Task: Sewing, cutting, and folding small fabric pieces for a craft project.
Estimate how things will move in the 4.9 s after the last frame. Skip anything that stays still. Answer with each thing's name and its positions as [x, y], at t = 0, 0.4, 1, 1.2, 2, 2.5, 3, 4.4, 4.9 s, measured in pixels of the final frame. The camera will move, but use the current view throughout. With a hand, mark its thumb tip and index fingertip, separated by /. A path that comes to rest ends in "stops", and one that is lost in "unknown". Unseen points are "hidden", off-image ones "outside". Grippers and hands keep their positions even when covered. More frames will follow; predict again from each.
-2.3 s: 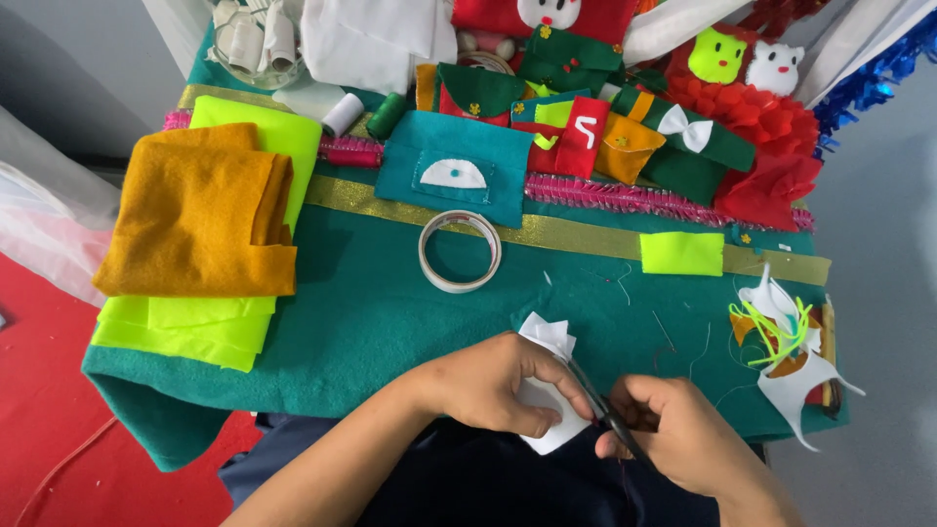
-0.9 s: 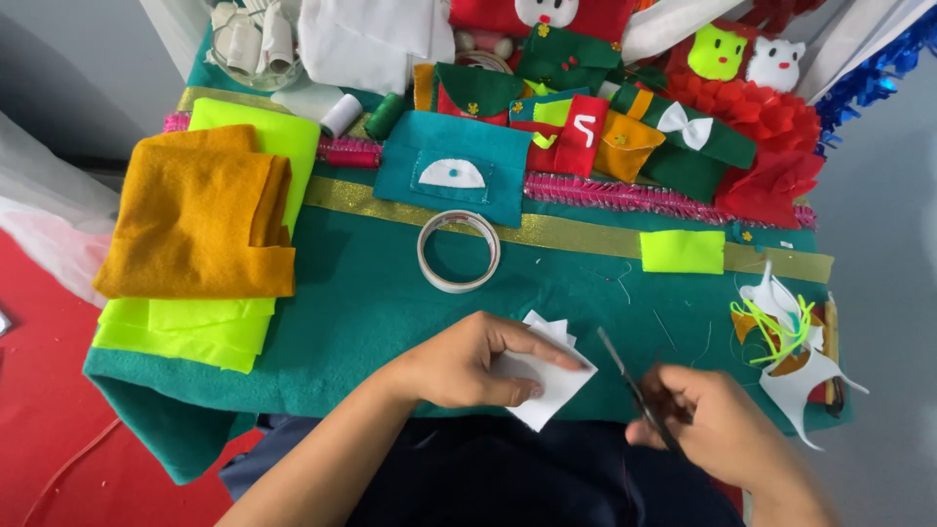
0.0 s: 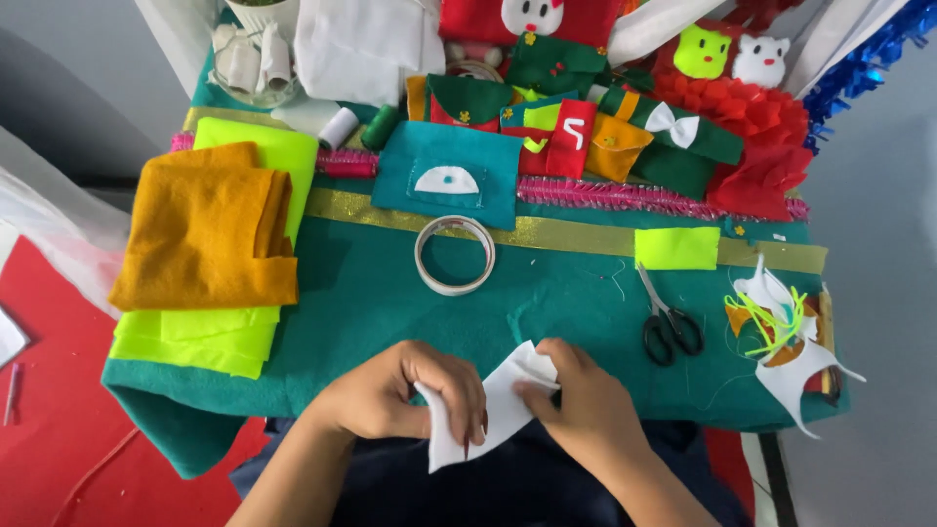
white felt strip: [483, 416] [515, 401] [486, 411] [480, 401] [546, 337] [571, 335] [563, 345] [535, 308] [557, 314]
small neon yellow felt pouch: [676, 247] [676, 247] [676, 247] [676, 247] [676, 247] [676, 247] [752, 194] [565, 310] [700, 269]
white felt offcut: [533, 362] [662, 334] [793, 351] stops
left hand: [457, 424]/[460, 440] [458, 388]/[484, 391] [376, 401]/[398, 436] [361, 393]/[400, 418] [530, 347]/[530, 324] [507, 349]/[517, 343] [507, 334]/[518, 325] [532, 345]/[523, 303] [532, 348]/[538, 313]
right hand: [522, 386]/[538, 356] [661, 338]/[669, 335] [584, 371]/[595, 362] [548, 369]/[559, 360] [588, 312]/[584, 308] [733, 245]/[735, 222] [777, 217]/[791, 207] [595, 286]/[587, 277] [681, 270]/[677, 258]

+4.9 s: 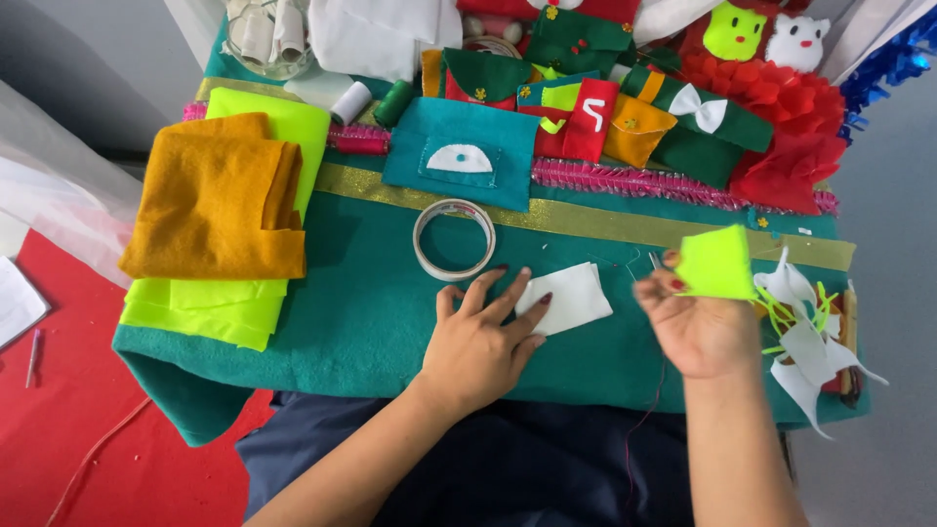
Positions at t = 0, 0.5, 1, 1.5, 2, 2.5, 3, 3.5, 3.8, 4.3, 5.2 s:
white felt strip: [564, 300] [566, 300] [565, 293] [564, 289] [559, 292] [556, 284] [556, 284] [556, 284] [554, 269] stops
small neon yellow felt pouch: [716, 263] [635, 239] [635, 239] [635, 239] [635, 239] [636, 244] [593, 310] [569, 310] stops
left hand: [539, 338]/[546, 303] [535, 337]/[539, 301] [535, 338]/[538, 290] [536, 322]/[535, 289] [535, 325]/[531, 286] [545, 339]/[540, 317] [525, 325]/[512, 290] [510, 348]/[529, 298] [529, 333]/[534, 306] [532, 323]/[536, 299] [534, 331]/[524, 296]
right hand: [696, 264]/[693, 252] [666, 265]/[669, 266] [607, 305]/[617, 313] [613, 310]/[622, 320] [573, 307]/[569, 274] [657, 252]/[670, 245] [627, 286]/[612, 263] [597, 297]/[594, 282] [591, 290]/[592, 273] [601, 296]/[613, 290] [582, 319]/[617, 302]

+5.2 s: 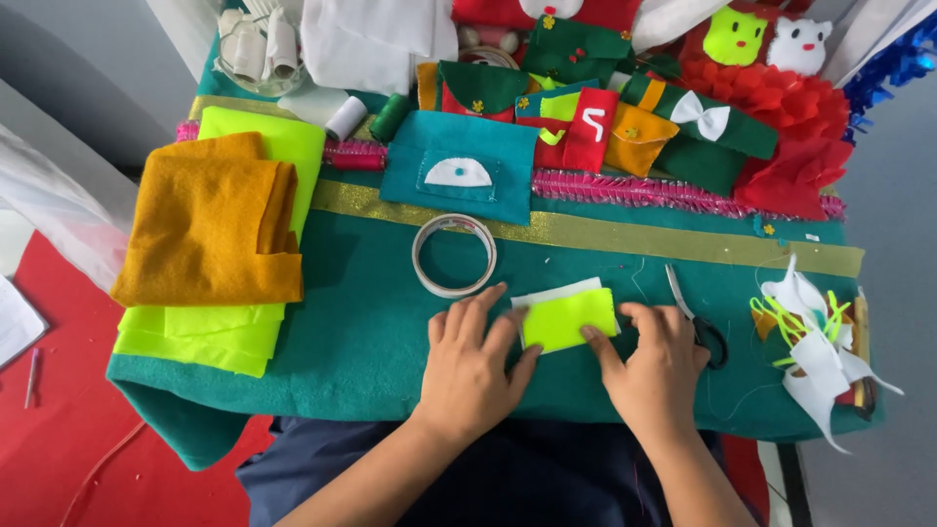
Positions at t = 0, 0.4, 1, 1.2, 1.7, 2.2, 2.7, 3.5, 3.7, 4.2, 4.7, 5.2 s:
white felt strip: [558, 291] [565, 293] [564, 294] [562, 288] [574, 298] [575, 292] [578, 290] [585, 297] [581, 295] stops
left hand: [537, 349]/[526, 313] [555, 339]/[533, 267] [561, 346]/[551, 269] [553, 342]/[528, 256] [536, 319]/[531, 262] [542, 328]/[533, 270] [533, 314]/[565, 302] [545, 322]/[541, 292] [547, 317]/[546, 296] [550, 321]/[527, 303] [550, 314]/[537, 308] [547, 311]/[537, 306]
right hand: [586, 332]/[622, 313] [586, 328]/[622, 299] [596, 330]/[601, 318] [592, 327]/[599, 306] [578, 325]/[585, 323] [606, 314]/[601, 310] [616, 316]/[608, 308] [620, 319]/[609, 307] [620, 317]/[609, 304] [621, 315]/[610, 303] [619, 316]/[608, 304] [622, 313]/[624, 292]

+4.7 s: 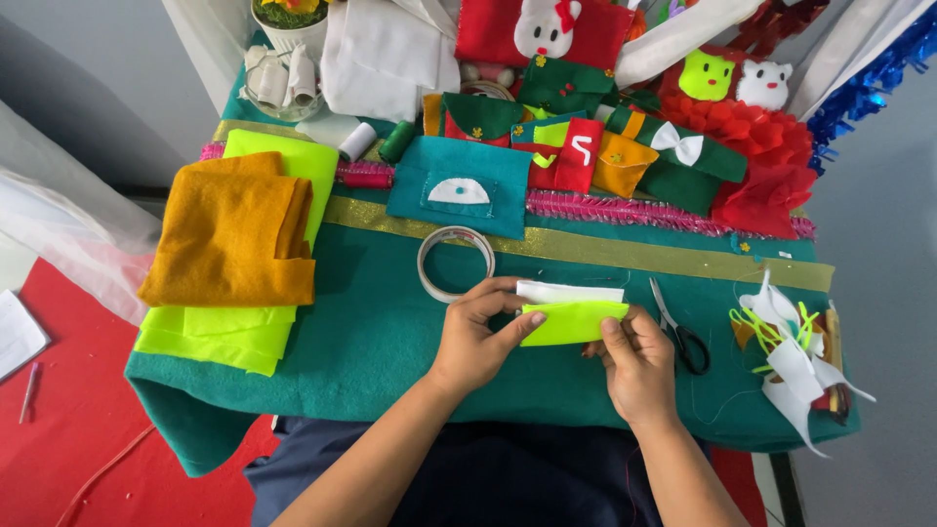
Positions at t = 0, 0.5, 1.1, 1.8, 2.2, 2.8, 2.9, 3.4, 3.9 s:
white felt strip: [571, 293] [567, 294] [566, 291] [566, 295] [563, 294] [563, 291] [563, 290] [562, 294] [550, 302]
small neon yellow felt pouch: [572, 324] [570, 322] [571, 317] [569, 321] [571, 323] [570, 320] [570, 320] [575, 319] [591, 329]
left hand: [544, 315]/[533, 310] [541, 312]/[533, 309] [540, 317]/[530, 310] [543, 327]/[536, 317] [542, 325]/[535, 313] [537, 320]/[526, 314] [536, 319]/[527, 313] [546, 330]/[536, 320] [554, 355]/[556, 348]
right hand: [608, 320]/[599, 310] [611, 317]/[613, 298] [614, 315]/[628, 299] [632, 324]/[645, 311] [620, 323]/[613, 305] [605, 316]/[603, 318] [608, 316]/[605, 315] [606, 319]/[614, 302] [558, 362]/[558, 334]

